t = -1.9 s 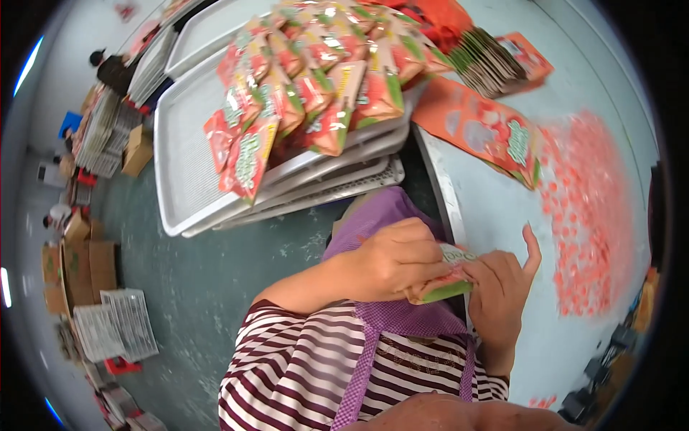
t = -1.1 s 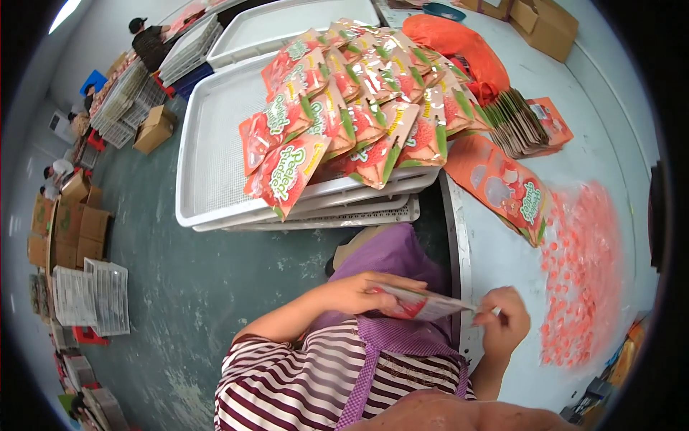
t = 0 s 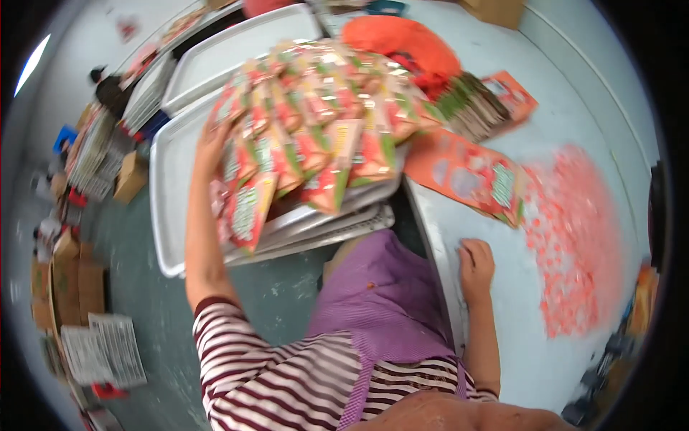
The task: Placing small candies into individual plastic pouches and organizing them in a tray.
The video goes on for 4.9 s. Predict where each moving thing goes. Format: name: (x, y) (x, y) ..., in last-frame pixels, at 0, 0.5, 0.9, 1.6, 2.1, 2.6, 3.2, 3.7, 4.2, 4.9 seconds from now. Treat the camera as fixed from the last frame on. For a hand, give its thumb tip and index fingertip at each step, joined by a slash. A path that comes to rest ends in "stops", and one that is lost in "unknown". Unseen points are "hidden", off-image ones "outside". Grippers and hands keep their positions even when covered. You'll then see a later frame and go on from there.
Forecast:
orange printed candy pouch: (465, 172) (473, 175) (466, 204) (469, 202) (453, 212) (428, 197) (431, 204) stops
handful of wrapped red candies: hidden hidden hidden hidden hidden (539, 238) (513, 260) (511, 261) (518, 255) (512, 267)
left hand: (233, 119)/(225, 107) (466, 232)/(481, 196) (438, 243)/(450, 223) (463, 262)/(455, 246) (446, 270)/(471, 271) (450, 242)/(445, 234) (460, 234)/(455, 227) stops
right hand: (465, 251)/(466, 244) (504, 240)/(506, 234) (509, 234)/(513, 231) (466, 245)/(466, 243) (461, 258)/(470, 260) (523, 243)/(534, 234) (513, 255)/(521, 249) (526, 254)/(530, 248) (511, 253)/(519, 242) (520, 230)/(529, 217)

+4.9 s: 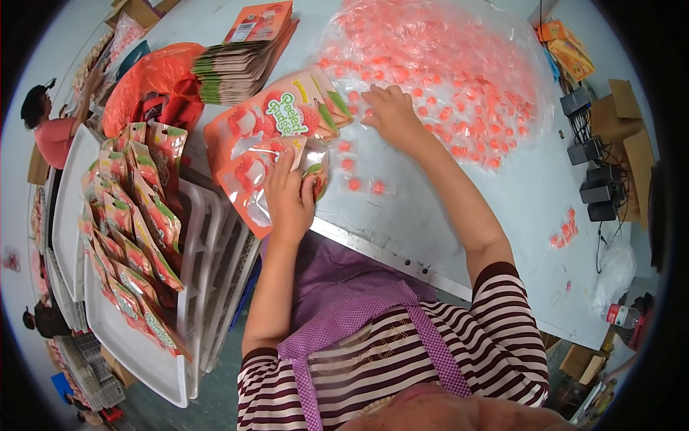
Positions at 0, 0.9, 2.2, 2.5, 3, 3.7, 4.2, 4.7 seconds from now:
right hand: (367, 114)/(365, 94) (403, 117)/(404, 101) (422, 130)/(417, 117) (440, 138)/(435, 130) (408, 150)/(400, 137) (431, 141)/(421, 122) (449, 115)/(444, 109) (394, 125)/(390, 108)

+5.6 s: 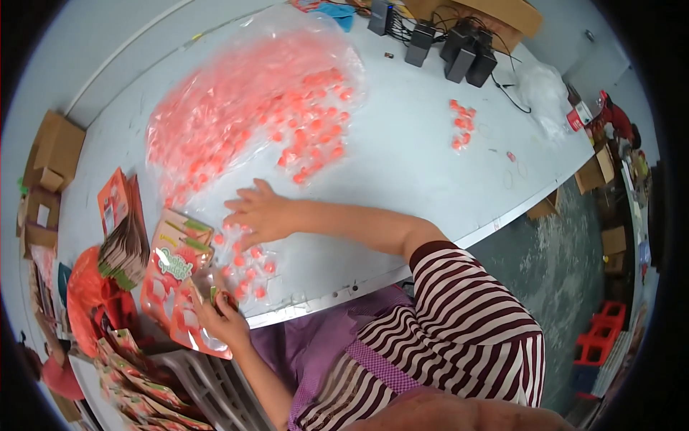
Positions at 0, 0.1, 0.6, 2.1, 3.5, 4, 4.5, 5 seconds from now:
orange printed candy pouch: (202, 315) (200, 315) (197, 316) (184, 292) (172, 315) (187, 317) (210, 304) (207, 307)
handful of wrapped red candies: (243, 259) (250, 255) (245, 261) (219, 308) (218, 303) (225, 290) (147, 322) (138, 382)
left hand: (214, 295)/(208, 295) (214, 296)/(209, 295) (212, 303)/(213, 300) (218, 267)/(211, 264) (173, 319)/(170, 323) (192, 321)/(188, 321) (226, 292)/(221, 287) (215, 295)/(212, 293)
right hand: (244, 252)/(227, 224) (241, 257)/(220, 226) (240, 258)/(236, 244) (206, 243)/(205, 239) (242, 280)/(211, 256) (243, 274)/(235, 264) (187, 200)/(182, 222) (191, 282)/(186, 276)

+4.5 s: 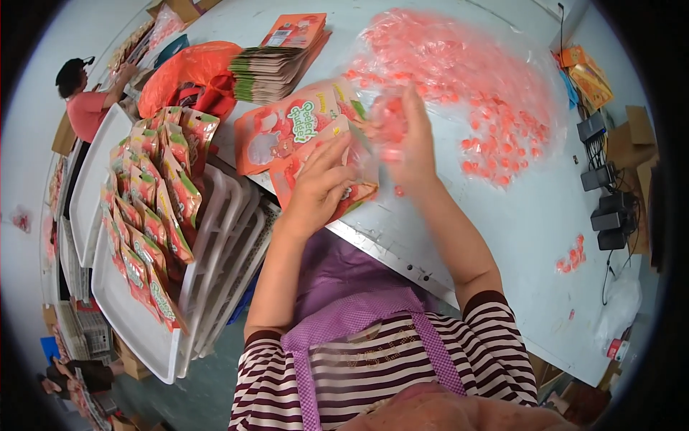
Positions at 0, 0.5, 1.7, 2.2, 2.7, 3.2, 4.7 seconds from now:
orange printed candy pouch: (323, 175) (322, 173) (292, 176) (313, 167) (349, 159) (345, 158) (393, 167)
handful of wrapped red candies: (388, 124) (354, 154) (287, 181) (311, 174) hidden hidden hidden
left hand: (347, 180)/(349, 173) (340, 173)/(341, 169) (277, 193)/(267, 193) (297, 188)/(291, 192) (330, 157)/(340, 153) (326, 143)/(327, 136) (391, 183)/(390, 172)
right hand: (410, 93)/(386, 100) (355, 144)/(343, 136) (331, 202)/(326, 182) (384, 201)/(386, 169) (371, 180)/(385, 182) (374, 163)/(383, 160) (418, 128)/(412, 128)

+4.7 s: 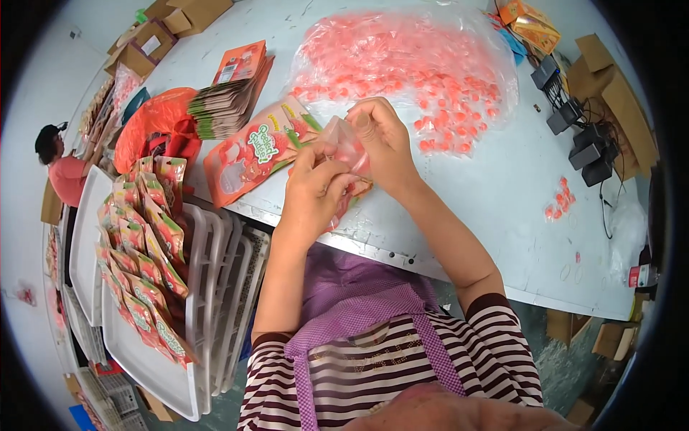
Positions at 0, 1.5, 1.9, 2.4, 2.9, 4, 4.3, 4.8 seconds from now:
orange printed candy pouch: (342, 164) (262, 253) (260, 244) (266, 252) (267, 264) (267, 287) (269, 288) (272, 298)
left hand: (347, 180)/(343, 170) (277, 283)/(277, 277) (235, 272)/(226, 237) (247, 266)/(248, 267) (265, 272)/(257, 264) (293, 293)/(282, 278) (291, 295)/(282, 277) (297, 295)/(286, 283)
right hand: (351, 121)/(350, 123) (327, 212)/(303, 169) (290, 216)/(303, 216) (295, 216)/(304, 212) (299, 232)/(302, 219) (309, 265)/(297, 263) (308, 263)/(300, 264) (310, 274)/(302, 276)

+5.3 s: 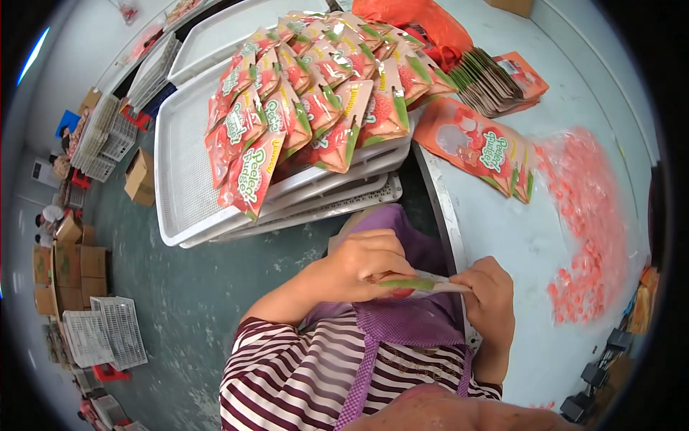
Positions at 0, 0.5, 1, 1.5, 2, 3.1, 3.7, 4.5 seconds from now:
orange printed candy pouch: (415, 284) (231, 193) (222, 158) (256, 114) (256, 114) hidden hidden hidden
orange printed candy pouch: (469, 142) (469, 142) (469, 142) (478, 148) (446, 201) (428, 213) (447, 206) (442, 190)
left hand: (399, 289)/(411, 270) (233, 233)/(237, 221) (222, 193)/(204, 160) (336, 211)/(319, 158) (464, 244)/(460, 227) (421, 233)/(414, 233) (450, 225)/(452, 215) (471, 209)/(465, 204)
right hand: (458, 286)/(459, 279) (498, 270)/(506, 261) (514, 206)/(529, 189) (510, 178)/(520, 174) (462, 245)/(466, 246) (470, 247)/(471, 222) (500, 244)/(508, 226) (524, 288)/(533, 278)

